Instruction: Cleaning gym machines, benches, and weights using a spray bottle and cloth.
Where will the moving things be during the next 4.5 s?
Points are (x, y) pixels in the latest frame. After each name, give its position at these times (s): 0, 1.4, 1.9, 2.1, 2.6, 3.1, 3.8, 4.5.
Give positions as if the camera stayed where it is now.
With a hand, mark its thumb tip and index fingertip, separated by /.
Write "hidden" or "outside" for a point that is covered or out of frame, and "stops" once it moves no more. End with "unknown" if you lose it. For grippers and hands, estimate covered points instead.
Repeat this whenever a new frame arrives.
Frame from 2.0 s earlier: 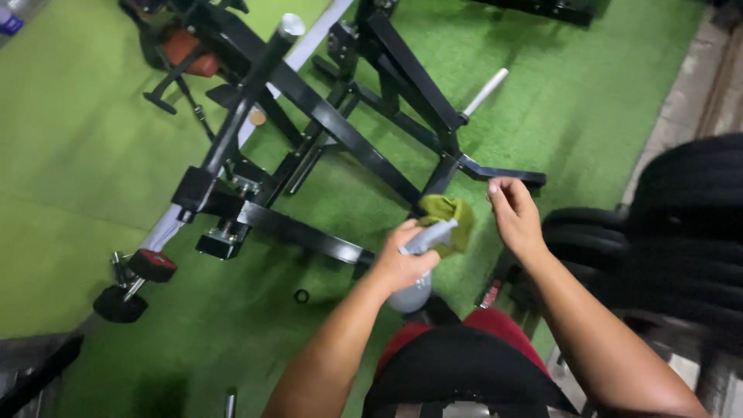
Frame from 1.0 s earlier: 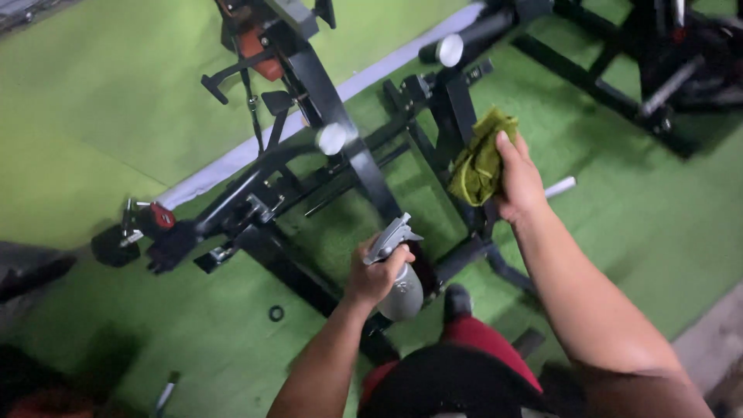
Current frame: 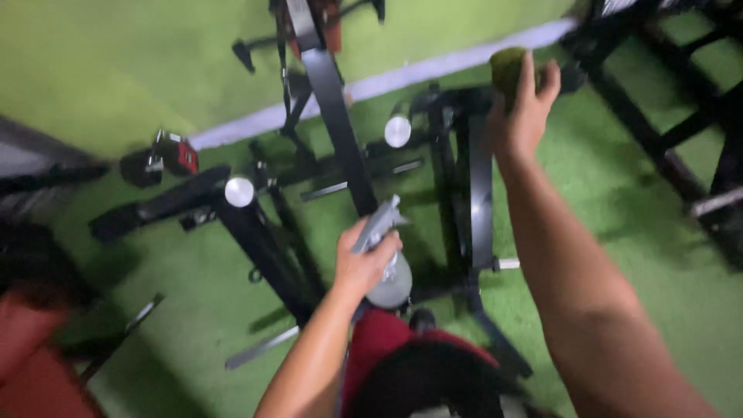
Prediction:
grey spray bottle: (387, 262) (343, 252) (392, 212) (430, 211) (488, 224) (463, 203) (456, 181) (444, 189)
olive green cloth: (509, 74) (415, 125) (406, 271) (446, 260) (481, 281) (523, 81) (492, 85) (423, 96)
left hand: (394, 237)/(394, 224) (357, 225)/(361, 214) (375, 177)/(376, 170) (426, 190)/(417, 174) (509, 253)/(500, 197) (490, 209)/(457, 186) (481, 179)/(445, 166) (468, 178)/(432, 164)
right hand: (504, 97)/(529, 53) (426, 149)/(431, 105) (441, 218)/(403, 227) (476, 204)/(430, 219) (475, 212)/(447, 224) (521, 124)/(526, 84) (479, 117)/(492, 74) (437, 152)/(422, 113)

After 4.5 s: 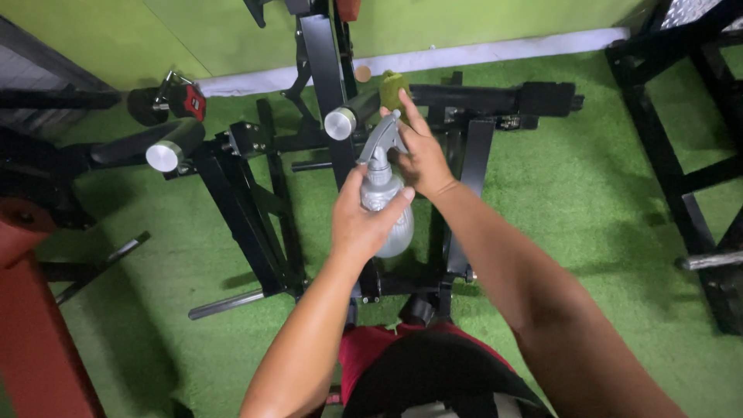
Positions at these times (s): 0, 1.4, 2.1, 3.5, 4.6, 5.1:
grey spray bottle: (384, 197) (475, 196) (362, 233) (401, 244) (555, 222) (556, 239)
olive green cloth: (394, 91) (563, 93) (359, 107) (539, 82) (519, 84) (520, 89)
left hand: (409, 192)/(379, 168) (506, 164)/(502, 141) (378, 198)/(372, 171) (427, 216)/(428, 190) (559, 179)/(537, 160) (557, 201)/(535, 184)
right hand: (401, 154)/(388, 109) (556, 113)/(545, 88) (375, 110)/(341, 77) (551, 102)/(541, 67) (535, 85)/(524, 68) (537, 100)/(528, 90)

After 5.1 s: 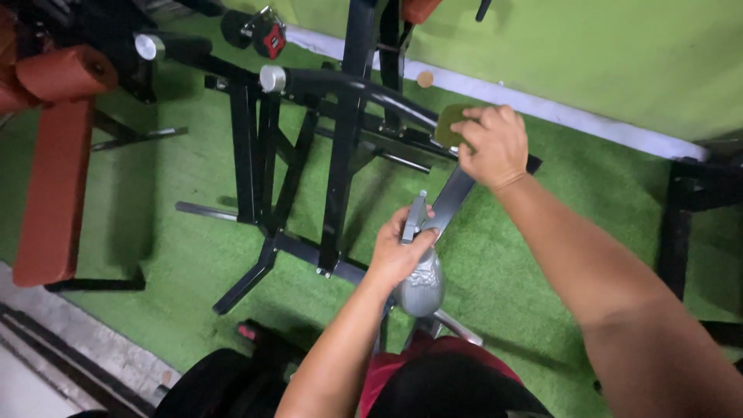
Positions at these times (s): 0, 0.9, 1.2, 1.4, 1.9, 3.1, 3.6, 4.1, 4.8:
grey spray bottle: (420, 265) (424, 306) (450, 289) (469, 282) (519, 240) (549, 207) (536, 199) (542, 153) (553, 133)
olive green cloth: (452, 125) (452, 124) (454, 124) (458, 125) (526, 155) (484, 144) (491, 169) (491, 102) (444, 135)
left hand: (435, 233)/(429, 212) (434, 273)/(427, 250) (461, 254)/(452, 234) (476, 247)/(462, 222) (514, 203)/(490, 186) (553, 182)/(528, 171) (543, 174)/(522, 165) (538, 131)/(516, 127) (536, 121)/(514, 125)
right hand: (465, 142)/(456, 129) (466, 136)/(458, 122) (467, 137)/(458, 124) (470, 139)/(461, 126) (552, 166)/(537, 159) (504, 146)/(487, 130) (486, 166)/(480, 159) (498, 94)/(477, 92) (444, 138)/(430, 143)

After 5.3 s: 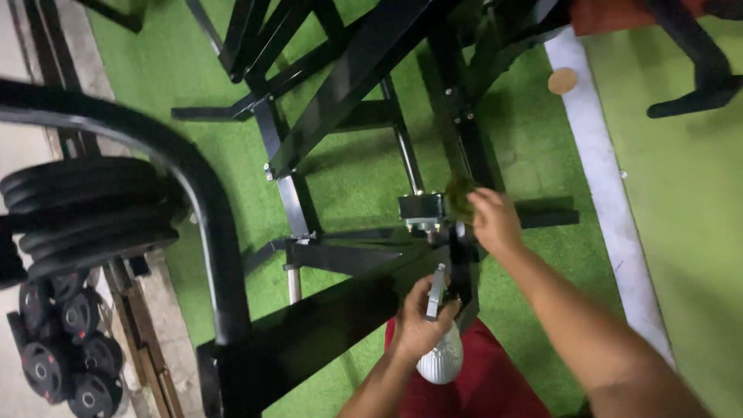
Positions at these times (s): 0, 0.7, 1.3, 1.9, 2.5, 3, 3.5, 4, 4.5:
grey spray bottle: (439, 339) (446, 341) (442, 374) (430, 392) (438, 410) (448, 374) (428, 399) outside outside
olive green cloth: (461, 199) (474, 238) (466, 229) (466, 241) (476, 302) (467, 229) (471, 282) (453, 306) (410, 333)
left hand: (453, 307)/(444, 281) (459, 309)/(449, 284) (449, 339)/(440, 315) (447, 353)/(439, 329) (462, 381)/(446, 343) (461, 342)/(455, 322) (440, 363)/(431, 337) outside/(384, 400) outside/(345, 413)
right hand: (480, 212)/(472, 194) (472, 249)/(476, 240) (467, 252)/(450, 235) (455, 272)/(438, 254) (480, 323)/(482, 302) (469, 233)/(467, 214) (472, 296)/(470, 280) (452, 339)/(446, 317) (423, 377)/(395, 349)

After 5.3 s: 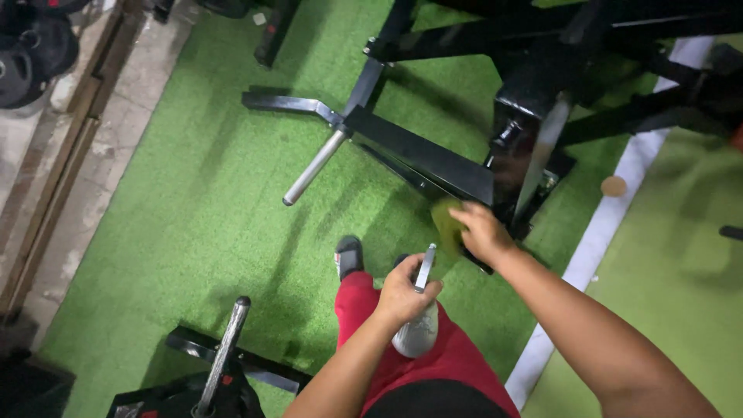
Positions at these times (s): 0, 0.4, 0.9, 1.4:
grey spray bottle: (417, 318) (377, 277) (312, 193) (327, 162)
olive green cloth: (448, 225) (469, 171) (469, 164) (350, 109)
left hand: (438, 285)/(430, 259) (397, 245)/(392, 225) (335, 172)/(338, 157) (344, 145)/(340, 130)
right hand: (466, 232)/(453, 210) (432, 206)/(461, 172) (445, 185)/(460, 164) (347, 127)/(344, 115)

